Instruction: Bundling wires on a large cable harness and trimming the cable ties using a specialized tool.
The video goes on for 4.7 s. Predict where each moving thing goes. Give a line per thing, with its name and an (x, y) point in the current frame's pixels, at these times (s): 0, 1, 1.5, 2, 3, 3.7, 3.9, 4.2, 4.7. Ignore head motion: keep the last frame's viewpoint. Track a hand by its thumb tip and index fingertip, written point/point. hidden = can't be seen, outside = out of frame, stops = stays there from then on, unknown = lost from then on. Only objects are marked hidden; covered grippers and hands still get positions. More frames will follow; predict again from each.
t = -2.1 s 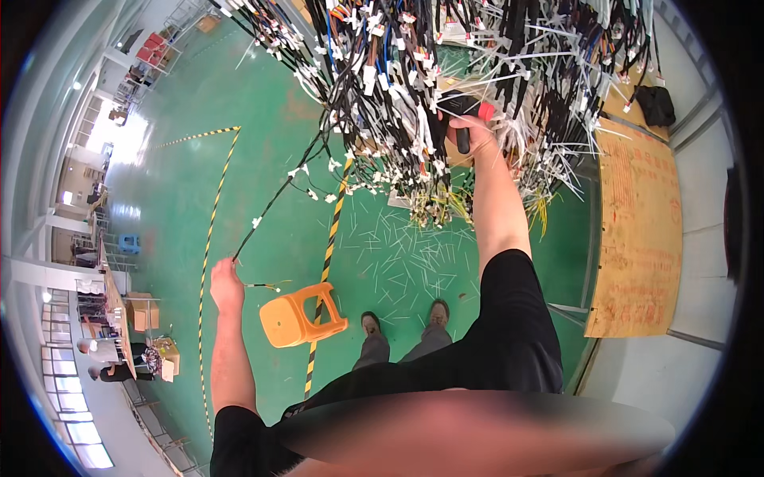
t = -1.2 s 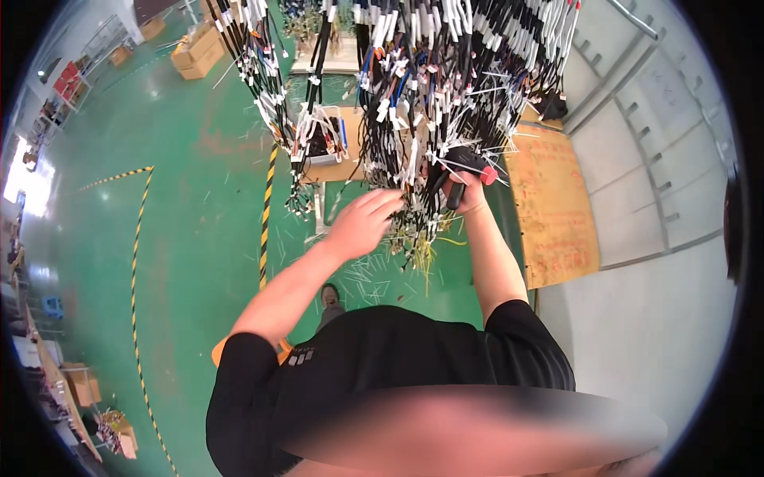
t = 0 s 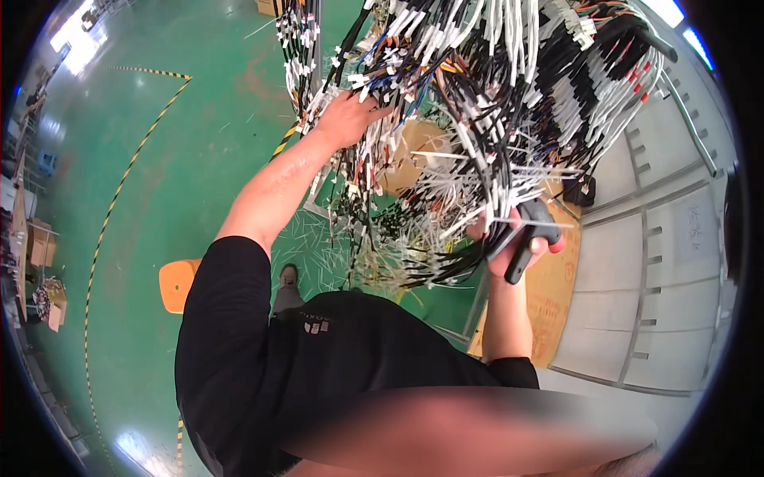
black cable tie gun with red cap: (536, 224) (527, 278) (461, 280) (466, 255) (474, 239) (490, 213) (485, 209) (481, 207) (460, 214)
black wire bundle with white cable ties: (499, 197) (461, 202) (417, 203) (327, 152) (293, 105) (355, 178) (359, 180) (363, 182) (366, 185)
left hand: (359, 121)/(387, 110) (357, 136)/(387, 123) (371, 296)/(408, 238) (311, 209)/(313, 211) (256, 136)/(268, 154) (349, 217)/(335, 219) (357, 217)/(346, 216) (360, 213)/(349, 211) (360, 212)/(350, 207)
right hand: (532, 245)/(508, 216) (508, 297)/(501, 217) (415, 295)/(428, 244) (423, 271)/(429, 212) (438, 264)/(445, 223) (464, 231)/(468, 215) (457, 231)/(462, 218) (456, 228)/(465, 219) (448, 231)/(444, 194)

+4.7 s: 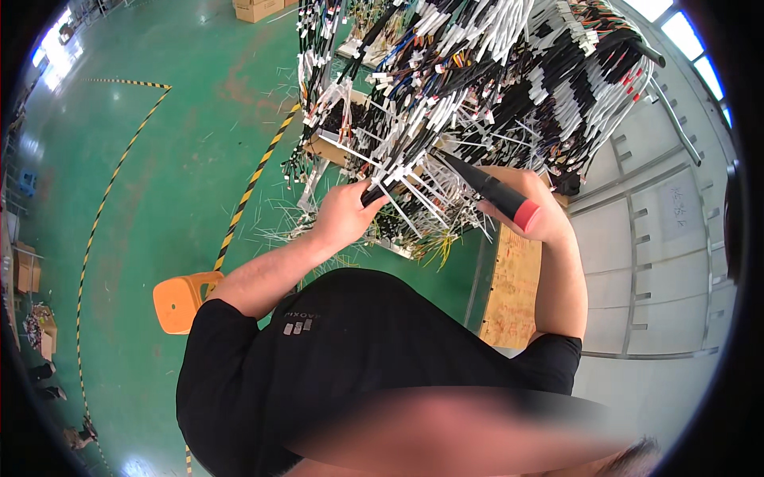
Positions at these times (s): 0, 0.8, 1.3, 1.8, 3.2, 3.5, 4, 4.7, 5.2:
black cable tie gun with red cap: (493, 191) (473, 229) (483, 212) (451, 194) (431, 185) (444, 200) (452, 195) (438, 189) (456, 204)
black wire bundle with white cable ties: (389, 174) (359, 160) (354, 155) (341, 147) (349, 142) stops
left hand: (386, 199)/(374, 196) (359, 189)/(360, 186) (358, 187)/(355, 186) (340, 180)/(336, 185) (344, 182)/(337, 191) (350, 181)/(341, 191) (348, 178)/(340, 189) (350, 179)/(342, 194) (355, 181)/(349, 185)
right hand: (483, 207)/(477, 174) (466, 221)/(469, 200) (460, 221)/(459, 205) (425, 200)/(426, 176) (407, 190)/(403, 162) (416, 202)/(415, 186) (432, 193)/(442, 171) (411, 195)/(410, 168) (435, 206)/(438, 185)

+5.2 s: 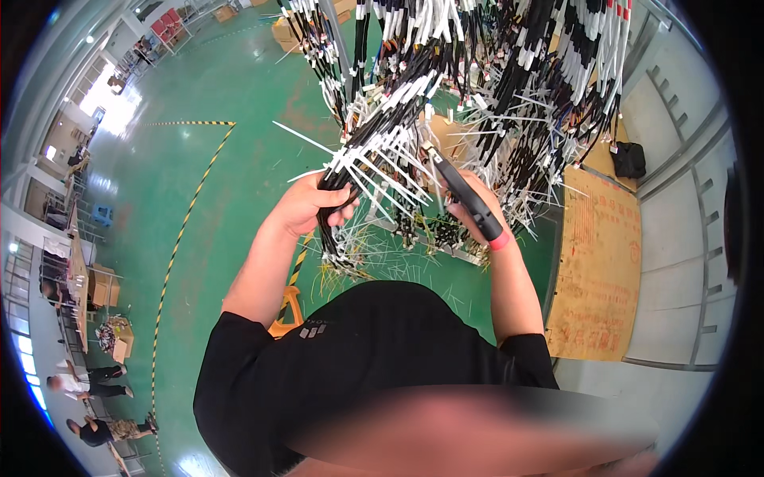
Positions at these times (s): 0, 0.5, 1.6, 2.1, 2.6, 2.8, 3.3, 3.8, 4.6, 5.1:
black cable tie gun with red cap: (468, 199) (466, 184) (457, 188) (453, 184) (467, 200) (485, 203) (479, 202) (498, 225) (473, 194) (474, 211)
black wire bundle with white cable ties: (344, 159) (343, 158) (352, 165) (339, 160) (350, 163) (358, 165) (380, 168) (384, 169) (397, 171) (383, 164)
left hand: (349, 189)/(351, 193) (347, 187)/(350, 192) (357, 192)/(353, 204) (339, 188)/(347, 195) (353, 190)/(357, 203) (361, 189)/(369, 195) (388, 198)/(388, 194) (393, 195)/(397, 194) (397, 195)/(393, 194) (384, 190)/(390, 191)
right hand: (446, 205)/(445, 182) (436, 198)/(430, 174) (422, 200)/(420, 182) (419, 198)/(417, 182) (439, 212)/(438, 185) (460, 217)/(459, 186) (463, 219)/(461, 191) (480, 228)/(487, 206) (453, 211)/(449, 190) (461, 204)/(462, 184)

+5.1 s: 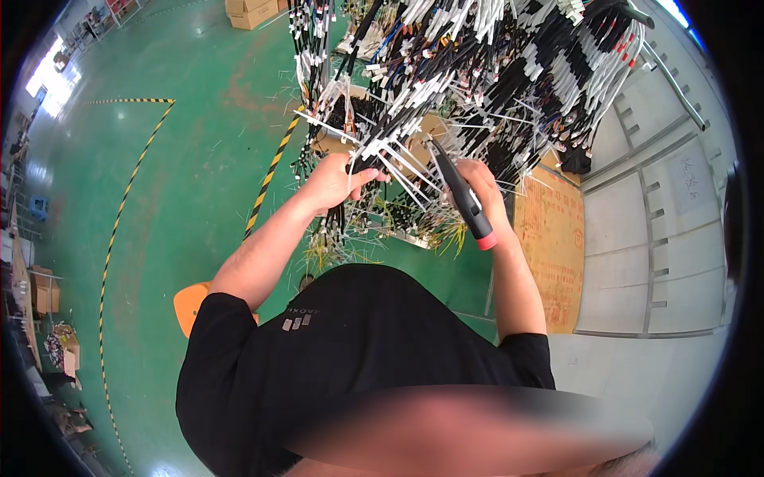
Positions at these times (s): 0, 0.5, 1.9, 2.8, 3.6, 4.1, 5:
black cable tie gun with red cap: (466, 198) (466, 184) (471, 179) (457, 198) (474, 191) (473, 192) (464, 200)
right hand: (453, 190)/(457, 172) (442, 197)/(436, 169) (445, 198)/(440, 172) (430, 205)/(434, 192) (450, 205)/(443, 179) (452, 207)/(447, 178) (442, 212)/(443, 188)

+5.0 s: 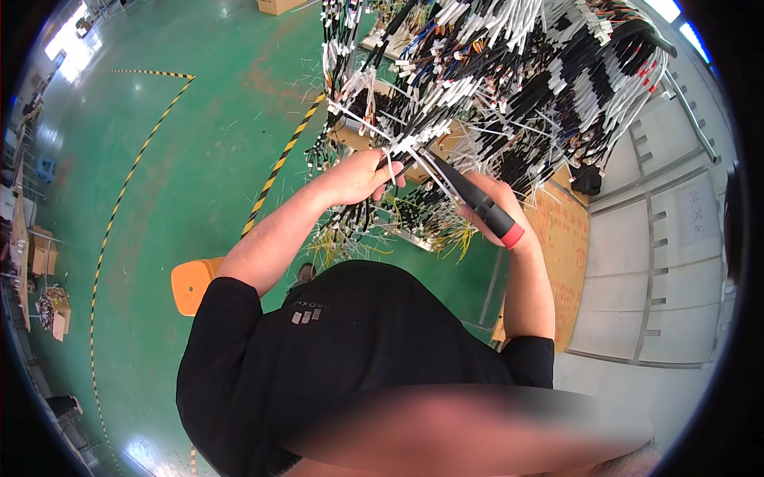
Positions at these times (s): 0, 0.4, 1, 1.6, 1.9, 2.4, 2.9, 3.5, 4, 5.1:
black cable tie gun with red cap: (479, 203) (488, 206) (479, 209) (471, 218) (469, 217) (483, 214) (482, 207) (484, 199) (462, 216) (482, 195)
black wire bundle with white cable ties: (403, 144) (403, 143) (408, 144) (408, 147) (411, 147) (402, 143) (401, 144) (400, 142) (404, 145) (389, 136)
left hand: (402, 165)/(399, 182) (400, 162)/(398, 180) (403, 168)/(401, 164) (400, 168)/(391, 152) (400, 170)/(390, 154) (397, 162)/(391, 176) (399, 166)/(393, 174) (397, 162)/(380, 179) (401, 164)/(384, 177) (384, 151)/(382, 144)
right hand: (456, 212)/(459, 189) (460, 216)/(464, 193) (454, 223)/(453, 197) (445, 228)/(451, 199) (446, 225)/(453, 204) (456, 225)/(458, 199) (456, 224)/(456, 201) (454, 217)/(456, 197) (433, 221)/(446, 210) (454, 206)/(457, 187)

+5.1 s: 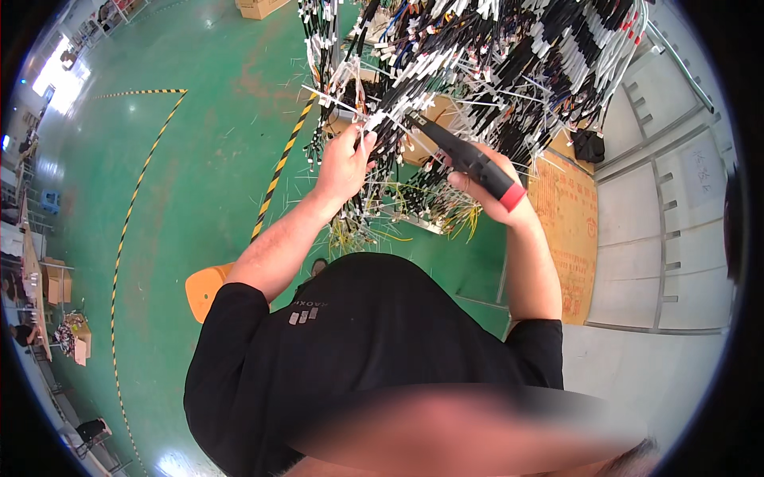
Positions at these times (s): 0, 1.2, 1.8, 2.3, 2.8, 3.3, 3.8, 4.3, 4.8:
black cable tie gun with red cap: (476, 166) (466, 165) (471, 161) (457, 174) (459, 190) (436, 176) (473, 175) (541, 193) (528, 196)
black wire bundle with white cable ties: (377, 119) (377, 121) (378, 120) (382, 120) (384, 124) (397, 148) (413, 159) (478, 170) (423, 153)
left hand: (374, 135)/(372, 128) (379, 142)/(375, 130) (376, 135)/(385, 134) (381, 140)/(389, 139) (380, 143)/(397, 141) (374, 153)/(395, 143) (389, 203)/(415, 197) (456, 218)/(451, 230) (411, 183)/(391, 179)
right hand: (449, 180)/(450, 161) (440, 185)/(447, 164) (441, 182)/(438, 156) (427, 189)/(427, 163) (430, 200)/(435, 168) (416, 191)/(409, 167) (459, 196)/(440, 173) (534, 215)/(521, 188) (503, 207)/(506, 189)

